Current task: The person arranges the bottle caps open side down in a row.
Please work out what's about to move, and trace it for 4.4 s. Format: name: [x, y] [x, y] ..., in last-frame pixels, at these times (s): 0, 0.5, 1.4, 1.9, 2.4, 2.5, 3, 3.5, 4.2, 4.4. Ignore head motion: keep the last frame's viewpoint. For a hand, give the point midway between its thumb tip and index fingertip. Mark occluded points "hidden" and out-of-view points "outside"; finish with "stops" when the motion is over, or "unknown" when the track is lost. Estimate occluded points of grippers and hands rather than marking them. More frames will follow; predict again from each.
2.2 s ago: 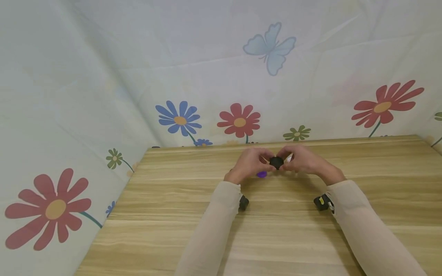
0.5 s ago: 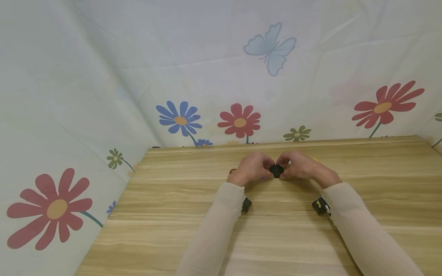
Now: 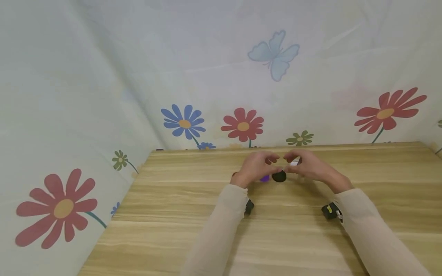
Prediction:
left hand: [275, 163] [285, 160] [290, 161] [290, 162] [289, 163] [288, 163] [287, 160] stops
right hand: [278, 164] [290, 159] [294, 162] [292, 163] [293, 162] stops

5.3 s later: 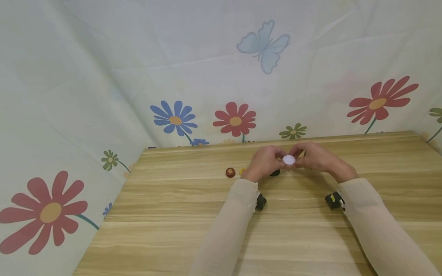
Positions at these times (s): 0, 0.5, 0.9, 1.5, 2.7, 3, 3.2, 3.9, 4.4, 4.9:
white bottle cap: [289, 159] [289, 164] [289, 166] [289, 167] hidden hidden hidden [291, 168] stops
yellow bottle cap: [307, 160] [307, 160] [307, 160] [307, 160] [307, 160] [310, 159] [312, 158] [305, 153] stops
left hand: [283, 161] [282, 165] [282, 166] [281, 167] [298, 156] [300, 159] [301, 160] [296, 155] stops
right hand: [284, 161] [284, 165] [285, 167] [284, 167] [303, 158] [303, 159] [302, 160] [297, 153] stops

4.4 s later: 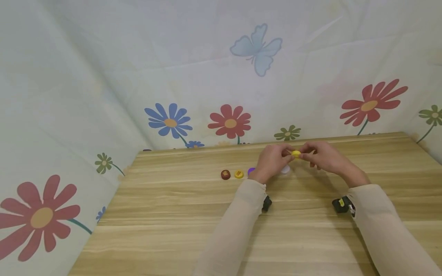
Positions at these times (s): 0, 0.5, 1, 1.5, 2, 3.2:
yellow bottle cap: [296, 154] [296, 155] [296, 156] [296, 159] [296, 163] [297, 167]
left hand: [288, 153] [289, 154] [288, 156] [288, 158] [288, 162] [289, 166]
right hand: [292, 155] [292, 152] [291, 157] [291, 160] [292, 163] [293, 167]

